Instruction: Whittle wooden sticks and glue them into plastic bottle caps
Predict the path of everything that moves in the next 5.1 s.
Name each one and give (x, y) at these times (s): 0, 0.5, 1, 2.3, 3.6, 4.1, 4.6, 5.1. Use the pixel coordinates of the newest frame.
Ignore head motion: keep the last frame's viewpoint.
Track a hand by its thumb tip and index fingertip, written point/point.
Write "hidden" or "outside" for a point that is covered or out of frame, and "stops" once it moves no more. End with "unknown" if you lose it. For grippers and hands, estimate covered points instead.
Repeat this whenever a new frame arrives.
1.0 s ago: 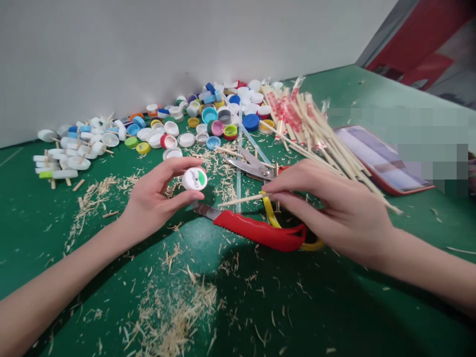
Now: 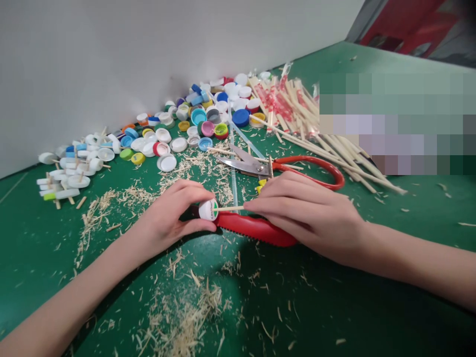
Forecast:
white bottle cap with green print: (209, 210) (210, 207) (231, 228) (240, 235) (246, 242) (241, 265) (241, 260) (217, 212)
whittled wooden stick: (232, 208) (241, 203) (252, 226) (264, 235) (263, 244) (258, 263) (264, 256) (239, 197)
left hand: (211, 228)/(214, 199) (215, 223)/(218, 194) (238, 247)/(239, 215) (244, 244)/(254, 218) (249, 247)/(256, 230) (249, 265)/(255, 255) (247, 259)/(254, 243) (229, 218)/(215, 199)
right hand: (268, 212)/(246, 211) (268, 208)/(248, 200) (275, 231)/(263, 234) (291, 246)/(262, 241) (276, 237)/(266, 242) (276, 263)/(263, 268) (279, 256)/(266, 249) (281, 210)/(300, 180)

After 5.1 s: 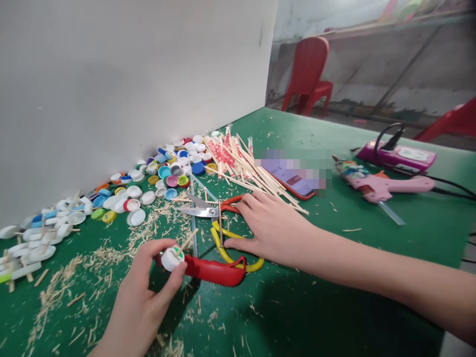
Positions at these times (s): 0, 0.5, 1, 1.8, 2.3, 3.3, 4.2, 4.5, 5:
white bottle cap with green print: (173, 258) (172, 256) (164, 253) (151, 245) (160, 249) (158, 251) (176, 258) (180, 264) (181, 267)
whittled wooden stick: (188, 241) (188, 239) (178, 233) (156, 222) (170, 227) (175, 225) (195, 243) (200, 245) (201, 250)
scissors with red and yellow handles: (213, 210) (209, 197) (233, 173) (219, 230) (216, 235) (215, 238) (219, 245) (225, 247) (225, 248)
left hand: (181, 262)/(172, 246) (176, 257)/(171, 243) (170, 255)/(161, 241) (149, 242)/(157, 240) (165, 249)/(164, 246) (167, 253)/(178, 239) (178, 268)/(195, 251) (183, 274)/(199, 253) (187, 276)/(202, 266)
right hand: (226, 244)/(241, 215) (234, 213)/(231, 193) (229, 195)/(234, 185) (220, 268)/(230, 241) (217, 268)/(224, 243) (213, 273)/(225, 250) (212, 280)/(222, 239) (231, 258)/(228, 240) (240, 248)/(235, 243)

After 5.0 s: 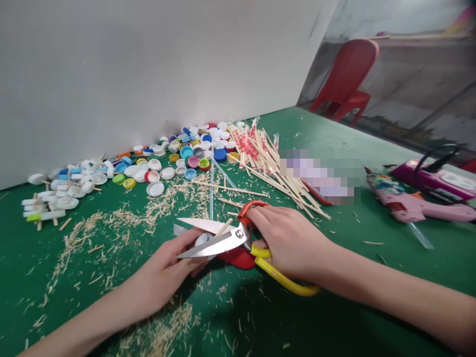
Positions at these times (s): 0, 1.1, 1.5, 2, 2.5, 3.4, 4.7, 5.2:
white bottle cap with green print: (204, 240) (208, 249) (207, 254) (205, 255) (207, 248) (210, 236) (208, 266) (206, 298)
whittled wooden stick: (224, 228) (227, 238) (225, 239) (223, 239) (224, 234) (226, 225) (223, 251) (222, 286)
scissors with red and yellow handles: (240, 234) (242, 242) (242, 245) (238, 242) (242, 268) (240, 230) (239, 244) (242, 262)
left hand: (211, 248)/(222, 243) (201, 252)/(203, 275) (202, 258)/(201, 281) (196, 252)/(208, 273) unknown
right hand: (258, 236)/(252, 231) (258, 248)/(252, 243) (260, 246)/(251, 240) (248, 248)/(239, 230) (252, 254)/(247, 248) (256, 233)/(250, 225) (253, 238)/(248, 232) (256, 240)/(249, 240)

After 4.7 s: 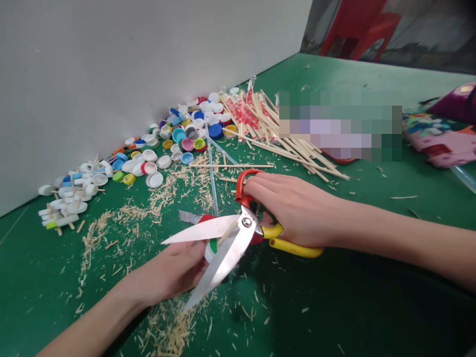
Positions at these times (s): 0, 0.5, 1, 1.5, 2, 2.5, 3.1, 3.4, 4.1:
white bottle cap with green print: (213, 249) (218, 278) (210, 255) (202, 231) (199, 215) (212, 224) (216, 227) (216, 228) (212, 226)
whittled wooden stick: (228, 232) (233, 265) (224, 243) (215, 220) (217, 203) (232, 219) (232, 224) (231, 224) (221, 222)
scissors with red and yellow handles: (247, 222) (251, 239) (249, 238) (243, 212) (250, 158) (243, 166) stops
left hand: (208, 241)/(221, 260) (213, 265)/(227, 266) unknown
right hand: (261, 214)/(254, 209) (264, 216)/(255, 217) (264, 215)/(260, 216) (251, 215)/(251, 192) (259, 170)/(267, 158) (235, 231)/(238, 212) (234, 223)/(253, 223) (236, 223)/(255, 226) (247, 206)/(243, 207)

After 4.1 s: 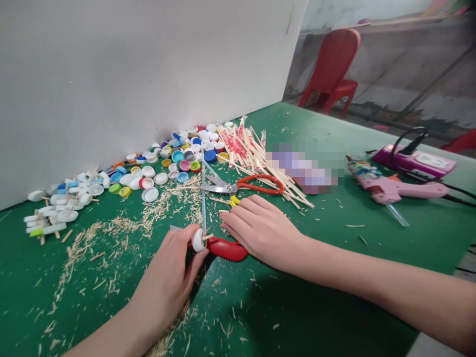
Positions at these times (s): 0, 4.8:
white bottle cap with green print: (199, 240) (342, 236)
whittled wooden stick: (207, 237) (359, 236)
left hand: (201, 246)/(200, 229) (353, 240)/(352, 224)
right hand: (230, 223)/(228, 224) (402, 259)/(363, 248)

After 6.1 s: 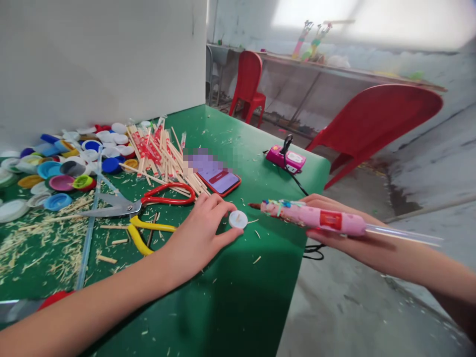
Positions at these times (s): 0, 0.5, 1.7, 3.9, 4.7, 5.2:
pink hot glue gun: (316, 217) hidden (302, 223) (310, 223) (310, 215) (319, 224)

